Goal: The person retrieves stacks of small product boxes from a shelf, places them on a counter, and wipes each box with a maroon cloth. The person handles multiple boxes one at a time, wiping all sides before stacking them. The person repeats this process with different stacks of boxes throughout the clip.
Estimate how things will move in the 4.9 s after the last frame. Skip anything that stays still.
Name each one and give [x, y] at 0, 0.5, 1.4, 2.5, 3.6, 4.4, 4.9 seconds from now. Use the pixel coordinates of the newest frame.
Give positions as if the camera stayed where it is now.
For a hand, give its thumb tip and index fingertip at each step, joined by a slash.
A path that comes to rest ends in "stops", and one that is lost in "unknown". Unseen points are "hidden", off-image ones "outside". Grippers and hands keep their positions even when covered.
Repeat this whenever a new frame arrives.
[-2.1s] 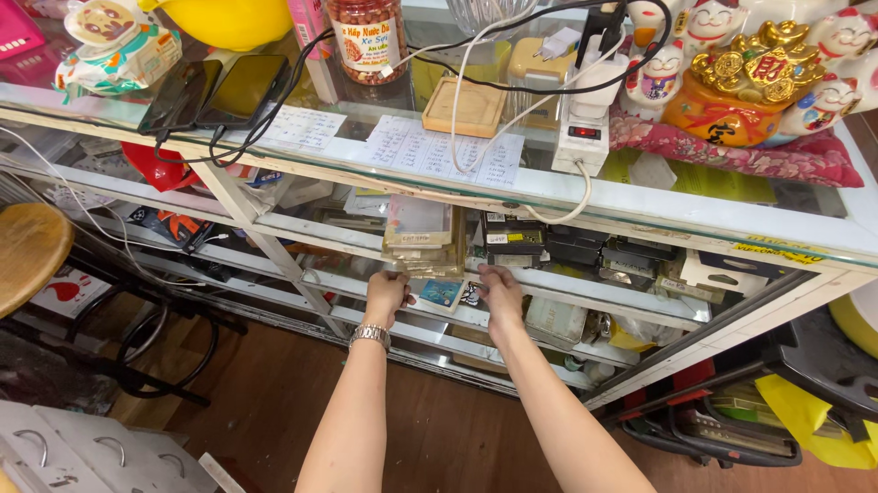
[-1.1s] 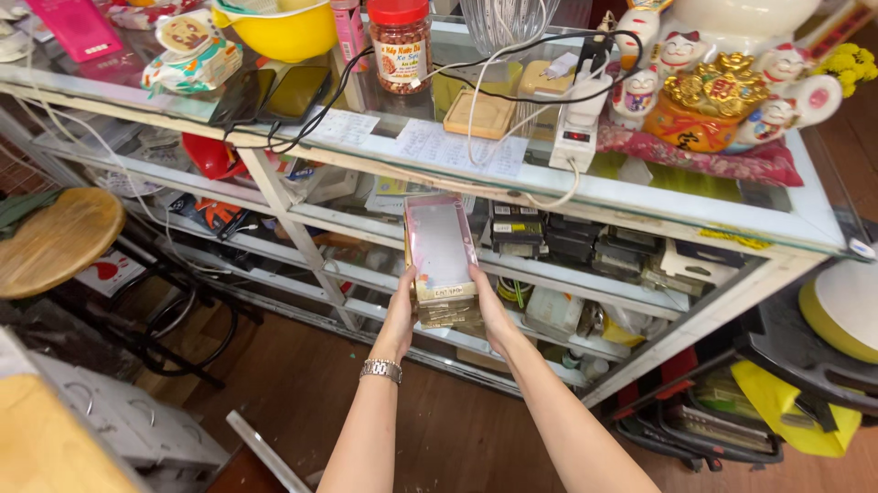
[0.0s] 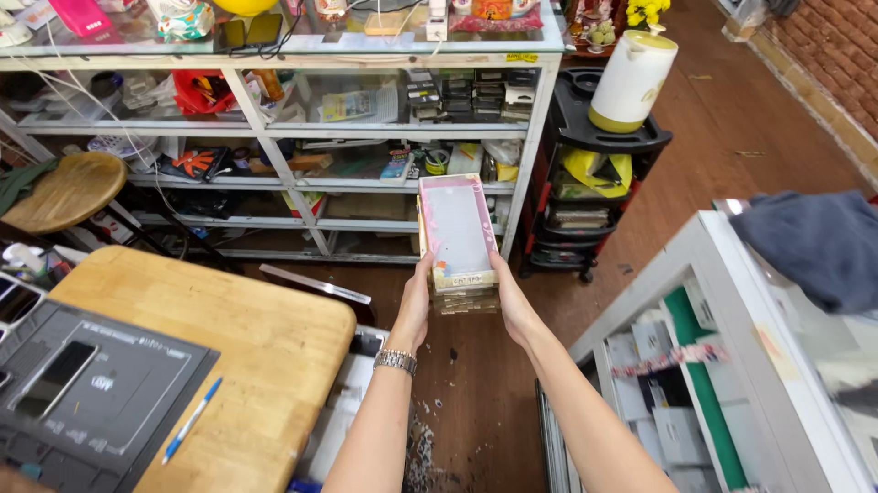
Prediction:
pink-edged clear product box: [457, 230] [463, 342] outside outside outside outside outside
left hand: [427, 253]/[450, 261] [431, 408]/[452, 391] outside outside outside outside outside
right hand: [497, 253]/[479, 259] [514, 400]/[490, 381] outside outside outside outside outside

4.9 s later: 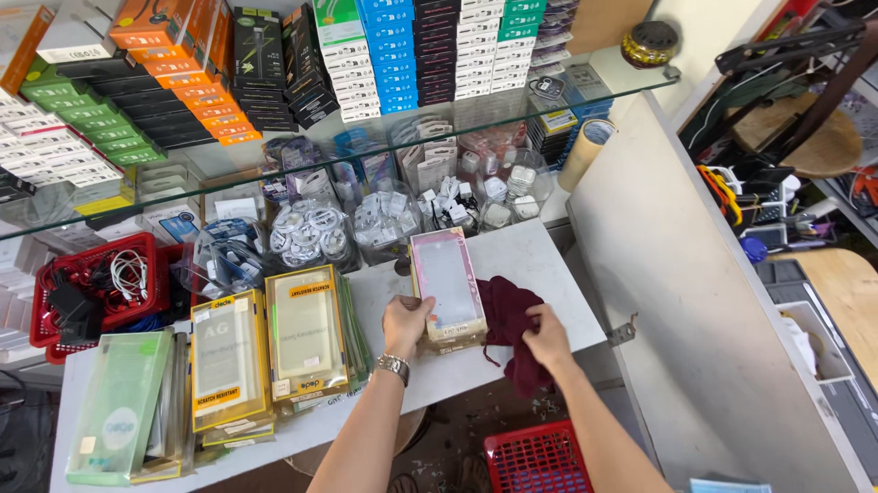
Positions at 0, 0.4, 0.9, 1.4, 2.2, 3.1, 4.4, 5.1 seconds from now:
pink-edged clear product box: [447, 283] [450, 277] [462, 272] [464, 278] [438, 303] [498, 394] [422, 313] [393, 322]
maroon cloth: [516, 326] [484, 341] [476, 351] [538, 297] [495, 312] [526, 347] [496, 374] [520, 350]
left hand: [432, 300]/[419, 306] [420, 288]/[418, 288] [445, 286]/[434, 282] [455, 278]/[464, 274] [456, 288]/[462, 282] [486, 353]/[496, 336] [417, 288]/[393, 291] [391, 318]/[359, 298]
right hand: [526, 335]/[530, 315] [472, 312]/[486, 280] [479, 313]/[490, 291] [513, 297]/[511, 293] [488, 362]/[493, 325] [501, 289]/[506, 261] [488, 321]/[484, 317] [511, 304]/[509, 303]

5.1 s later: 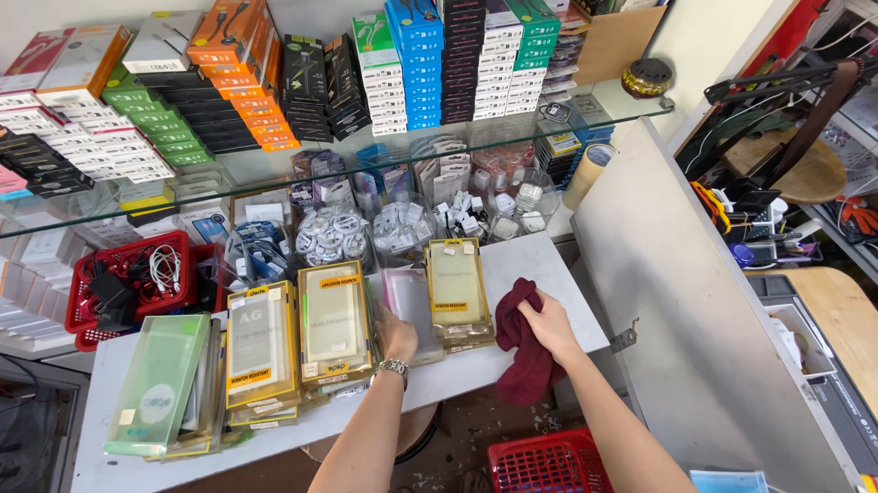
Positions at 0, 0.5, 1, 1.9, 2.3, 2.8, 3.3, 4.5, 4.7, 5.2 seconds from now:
yellow-edged clear product box: [456, 283] [464, 277] [480, 270] [491, 292] [509, 358] [502, 320] [468, 292] [487, 278] [469, 267] [403, 300]
maroon cloth: [525, 342] [507, 338] [486, 294] [492, 313] [495, 290] [549, 305] [479, 314] [484, 360] [482, 366] [535, 336]
left hand: [404, 314]/[375, 294] [450, 295]/[432, 307] [460, 273]/[455, 255] [467, 280]/[465, 266] [479, 310]/[480, 287] [478, 296]/[477, 281] [453, 279]/[456, 271] [478, 263]/[439, 253] [458, 256]/[428, 249] [410, 304]/[388, 292]
right hand: [519, 299]/[516, 300] [493, 299]/[498, 294] [492, 330]/[496, 306] [515, 357]/[495, 326] [493, 323]/[493, 293] [550, 287]/[551, 275] [506, 352]/[485, 338] [532, 285]/[492, 277] [524, 306]/[483, 304] [571, 293]/[539, 296]

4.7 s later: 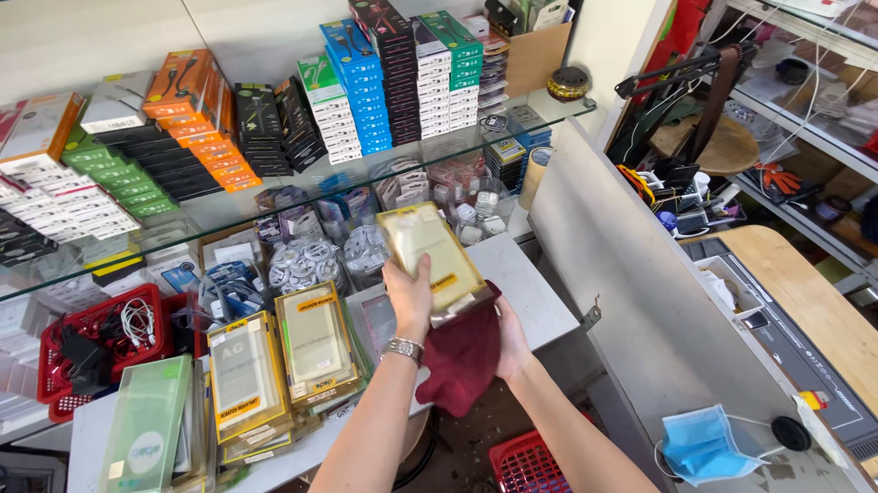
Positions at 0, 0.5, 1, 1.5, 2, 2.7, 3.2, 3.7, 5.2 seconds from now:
yellow-edged clear product box: [432, 260] [379, 306] [384, 314] [379, 314] [379, 314] [379, 314] [379, 314] [379, 314] hidden
yellow-edged clear product box: [419, 280] [419, 280] [419, 280] [426, 266] [424, 259] [405, 279] [438, 296] [452, 311] [375, 315]
yellow-edged clear product box: hidden hidden hidden hidden hidden hidden hidden [415, 283] [433, 301]
maroon cloth: [462, 356] [507, 323] [492, 314] [479, 313] [459, 285] [438, 288] [457, 280] [508, 281] [485, 322]
left hand: [425, 259]/[397, 257] [388, 312]/[365, 305] [409, 303]/[387, 296] [427, 287]/[417, 287] [427, 270]/[423, 263] [404, 278]/[404, 270] [428, 298]/[428, 289] [433, 304]/[440, 292] [427, 303]/[413, 313]
right hand: [491, 293]/[454, 299] [533, 277]/[506, 285] [513, 268]/[493, 279] [458, 282]/[468, 274] [468, 315]/[469, 299] [446, 321]/[446, 304] [456, 300]/[453, 291] [521, 235]/[497, 237] [471, 279]/[464, 292]

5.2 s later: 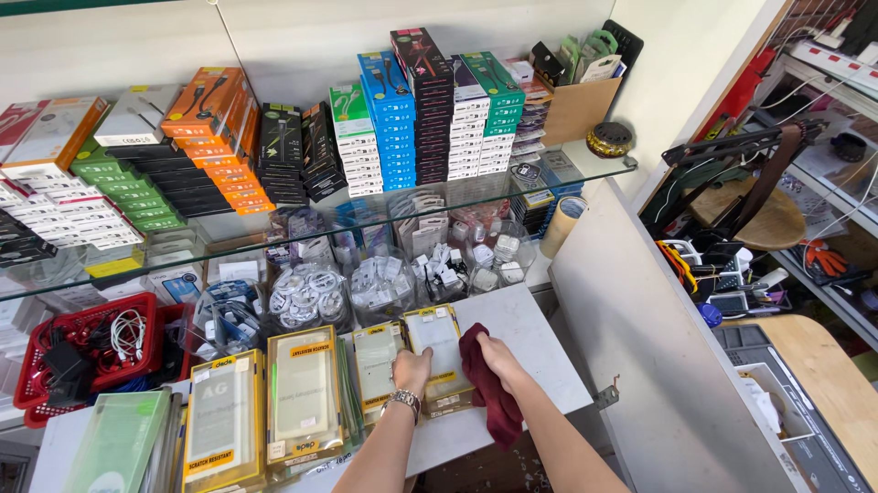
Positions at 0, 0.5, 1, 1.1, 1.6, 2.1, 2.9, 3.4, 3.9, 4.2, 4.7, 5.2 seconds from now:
yellow-edged clear product box: [436, 351] [471, 334] [477, 382] [475, 388] [442, 343] [416, 310] [411, 344] [381, 373] [370, 364] stops
yellow-edged clear product box: hidden [428, 350] [428, 350] [428, 350] [428, 350] [428, 350] [428, 350] [428, 350] [448, 338] [454, 332] [439, 322] [418, 339]
maroon cloth: [490, 383] [489, 303] [493, 328] [505, 352] [479, 396] [449, 362] [516, 383] [510, 365] [494, 391] [505, 379] [498, 361] [490, 387]
left hand: [430, 352]/[414, 360] [467, 340]/[462, 313] [467, 370]/[472, 343] [463, 369]/[468, 352] [428, 329]/[428, 319] [418, 317]/[412, 307] [404, 339]/[401, 331] [386, 366]/[368, 322] [450, 350]/[415, 330] [455, 330]/[443, 333] [418, 307]/[426, 307] [410, 327]/[413, 319]
right hand: [480, 334]/[470, 346] [476, 316]/[484, 295] [485, 315]/[484, 301] [487, 316]/[487, 304] [470, 339]/[470, 328] [453, 386]/[442, 363] [539, 339]/[539, 327] [522, 328]/[522, 320] [481, 364]/[479, 367] [493, 348]/[487, 348] [506, 328]/[504, 314] [502, 357]/[501, 339]

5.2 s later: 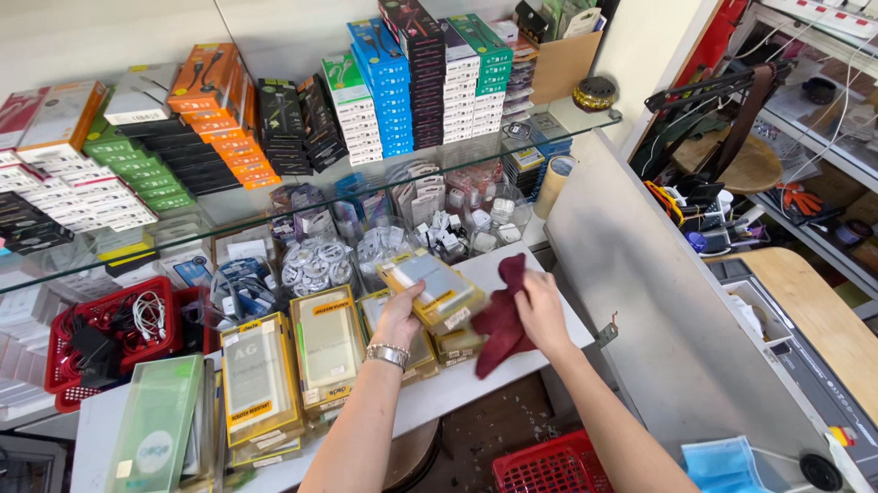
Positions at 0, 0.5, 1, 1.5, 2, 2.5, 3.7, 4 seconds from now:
yellow-edged clear product box: [431, 289] [437, 315] [458, 321] [398, 319] stops
yellow-edged clear product box: [457, 342] [457, 342] [457, 342] [457, 342] [457, 342] [464, 300] [457, 294] [454, 317]
maroon cloth: [502, 319] [488, 324] [495, 300] [517, 298] [506, 336] [504, 339] [492, 340] [469, 307]
left hand: [421, 283]/[422, 277] [433, 304]/[435, 293] [452, 310]/[454, 302] [393, 322]/[361, 283] [443, 323]/[434, 301] [456, 306]/[441, 312] [448, 295]/[440, 276] [442, 314]/[440, 284]
right hand: [511, 292]/[509, 275] [486, 306]/[478, 290] [483, 276]/[490, 258] [511, 272]/[513, 259] [492, 303]/[496, 297] [486, 313]/[485, 304] [498, 289]/[501, 269] [463, 306]/[454, 269]

